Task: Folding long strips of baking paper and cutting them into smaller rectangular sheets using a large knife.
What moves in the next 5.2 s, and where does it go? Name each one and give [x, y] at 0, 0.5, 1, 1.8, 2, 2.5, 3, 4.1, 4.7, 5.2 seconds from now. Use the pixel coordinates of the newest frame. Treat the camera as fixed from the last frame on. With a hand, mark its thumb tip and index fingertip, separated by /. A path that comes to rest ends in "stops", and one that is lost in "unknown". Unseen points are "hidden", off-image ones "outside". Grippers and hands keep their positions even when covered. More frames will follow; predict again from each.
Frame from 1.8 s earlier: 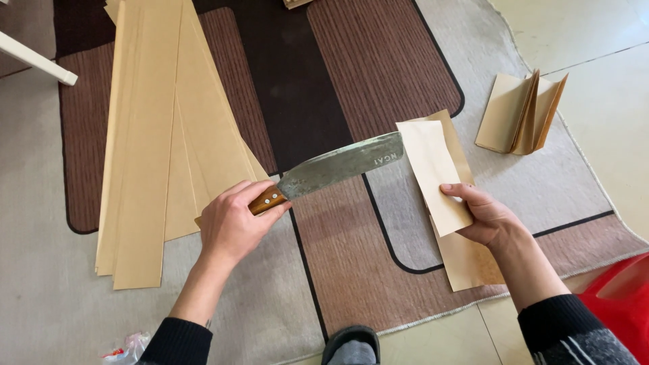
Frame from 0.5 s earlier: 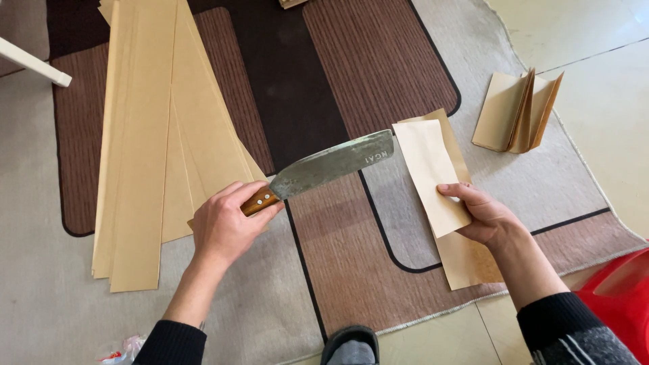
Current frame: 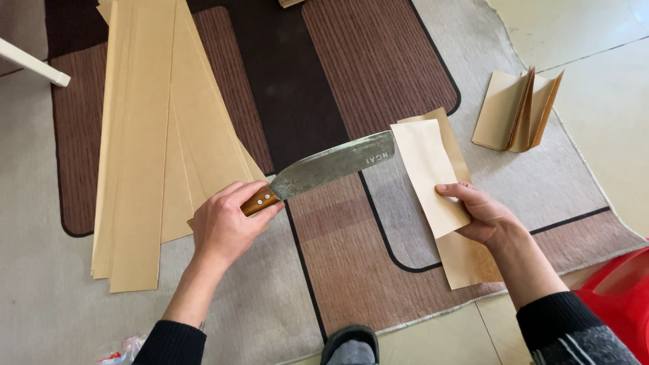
large knife with wooden handle: [302, 176] [301, 177] [320, 186] [307, 197] [318, 195] [306, 178] [268, 178] [272, 186] stops
small folded piece of brown baking paper: [430, 176] [427, 179] [375, 202] [389, 205] [373, 211] [376, 216] [418, 185] [382, 207] [373, 201] [421, 153]
left hand: [277, 211]/[270, 190] [278, 211]/[269, 189] [310, 209]/[299, 185] [288, 223]/[278, 198] [307, 217]/[297, 193] [285, 209]/[273, 184] [261, 215]/[245, 205] [350, 209]/[377, 205] [361, 196]/[339, 182] [350, 203]/[342, 198]
right hand: [444, 190]/[437, 191] [440, 191]/[436, 192] [382, 217]/[391, 220] [396, 220]/[405, 222] [381, 226]/[390, 229] [389, 231]/[396, 232] [414, 203]/[424, 204] [429, 190]/[388, 213] [395, 197]/[389, 210] [440, 186]/[452, 188]

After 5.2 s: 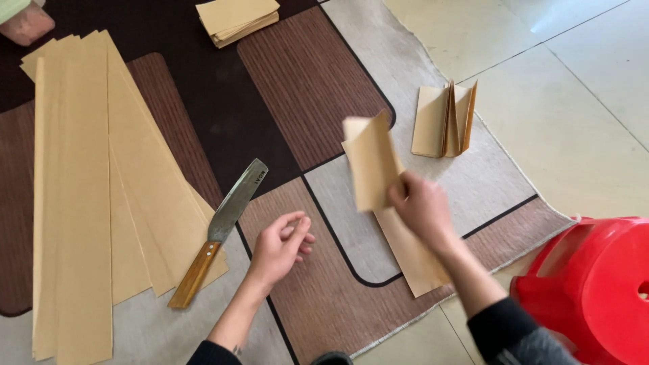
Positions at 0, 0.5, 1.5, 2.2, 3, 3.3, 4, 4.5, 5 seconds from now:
small folded piece of brown baking paper: [372, 162] [424, 115] stops
medium strip of brown baking paper: [412, 248] [412, 248] [300, 219] [343, 231] [337, 234] stops
left hand: [307, 222]/[300, 216] [297, 233]/[293, 228] [250, 198]/[255, 214] [339, 249]/[346, 216] [310, 248]/[307, 220] [309, 247]/[303, 219] [308, 247]/[304, 219] [300, 235]/[303, 219] [295, 216]/[295, 197]
right hand: [392, 192]/[403, 192] [411, 192]/[430, 189] [370, 231]/[368, 234] [375, 215]/[366, 232] [364, 223]/[369, 238] stops

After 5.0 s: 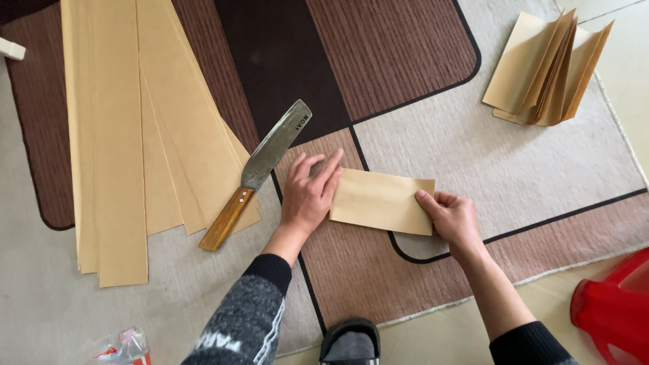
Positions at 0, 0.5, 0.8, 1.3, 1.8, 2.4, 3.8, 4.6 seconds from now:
large knife with wooden handle: [259, 167] [259, 167] [259, 167] [259, 167] [259, 167] [259, 167] [301, 144] [331, 155]
medium strip of brown baking paper: [381, 201] [384, 201] [385, 200] [390, 196] [403, 174] [391, 214] [451, 160] [467, 154]
left hand: [340, 175]/[342, 153] [344, 197]/[345, 167] [341, 214]/[348, 173] [350, 192]/[338, 153] [373, 159]/[368, 163] [359, 185]/[360, 183] [291, 189]/[272, 170] [309, 189]/[297, 165]
right hand: [418, 192]/[421, 212] [420, 192]/[422, 211] [420, 192]/[422, 210] [424, 189]/[427, 204] [448, 167]/[445, 182] [406, 222]/[408, 222] [468, 172]/[463, 176] [484, 166]/[479, 171]

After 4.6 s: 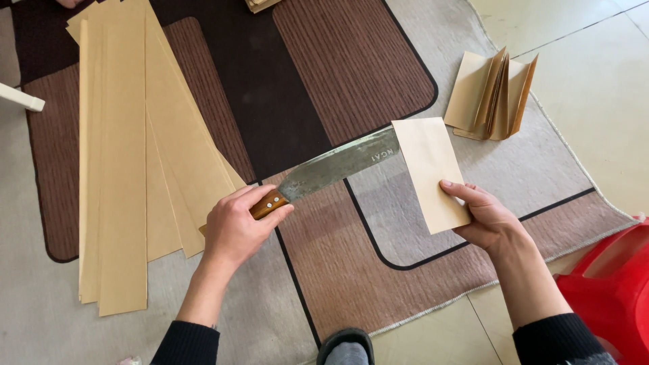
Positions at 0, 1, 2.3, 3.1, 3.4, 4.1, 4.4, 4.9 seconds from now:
large knife with wooden handle: [308, 179] [321, 185] [265, 149] [299, 227] stops
medium strip of brown baking paper: [431, 174] [382, 198] [397, 208] [367, 203] [391, 181] [370, 202] [374, 194] [408, 152]
left hand: [290, 213]/[278, 191] [309, 208]/[298, 184] [258, 186]/[240, 166] [350, 202]/[345, 221] [339, 183]/[360, 175] [353, 213]/[370, 210] [368, 209]/[336, 163] [338, 202]/[336, 197]
right hand: [446, 184]/[444, 189] [391, 207]/[402, 217] [407, 217]/[417, 224] [388, 203]/[389, 212] [406, 202]/[396, 208] [401, 197]/[377, 201] [386, 212]/[376, 202] [427, 179]/[431, 180]

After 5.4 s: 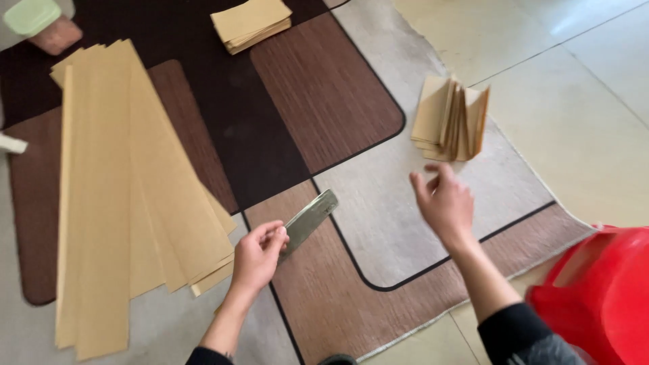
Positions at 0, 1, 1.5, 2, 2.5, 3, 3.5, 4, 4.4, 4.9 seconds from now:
long strip of brown baking paper: [162, 157] [162, 157] [154, 147] [170, 145] [288, 159] [297, 178] [358, 216] [268, 222] [361, 221] [361, 222]
left hand: [284, 231]/[282, 225] [214, 240]/[211, 247] [213, 216]/[210, 235] [281, 176]/[278, 195] [314, 185]/[328, 208] [291, 188]/[301, 189] [238, 189]/[245, 186] [153, 181]/[144, 168] [350, 234]/[382, 209] [390, 248]/[393, 225]
right hand: [413, 177]/[427, 171] [341, 236]/[338, 231] [300, 244]/[298, 227] [271, 228]/[272, 188] [409, 183]/[411, 186] [391, 236]/[391, 240] [490, 259]/[489, 279] [452, 244]/[450, 251] [436, 242]/[434, 246] [434, 229]/[435, 236]

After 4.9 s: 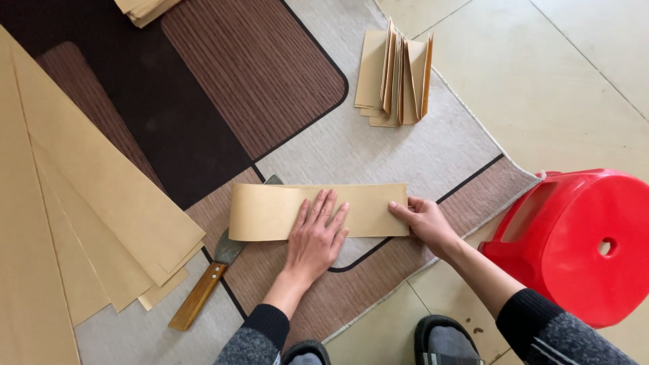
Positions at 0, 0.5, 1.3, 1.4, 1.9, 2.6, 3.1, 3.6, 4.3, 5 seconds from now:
long strip of brown baking paper: [309, 211] [308, 214] [308, 213] [308, 212] [309, 213] [397, 199] [414, 201] [416, 202] [414, 201] [403, 208]
left hand: [346, 229]/[347, 204] [349, 229]/[349, 204] [350, 229]/[349, 205] [351, 230]/[349, 205] [351, 230]/[350, 206] [327, 226]/[320, 195] [323, 229]/[323, 201] [325, 215]/[325, 197] [324, 206]/[324, 177] [323, 226]/[324, 209]
right hand: [391, 203]/[392, 208] [395, 205]/[394, 212] [397, 206]/[395, 214] [398, 206]/[395, 214] [398, 206]/[395, 213] [476, 187]/[472, 190] [493, 191]/[487, 198] [498, 189]/[492, 197] [497, 190]/[492, 198] [405, 196]/[410, 164]

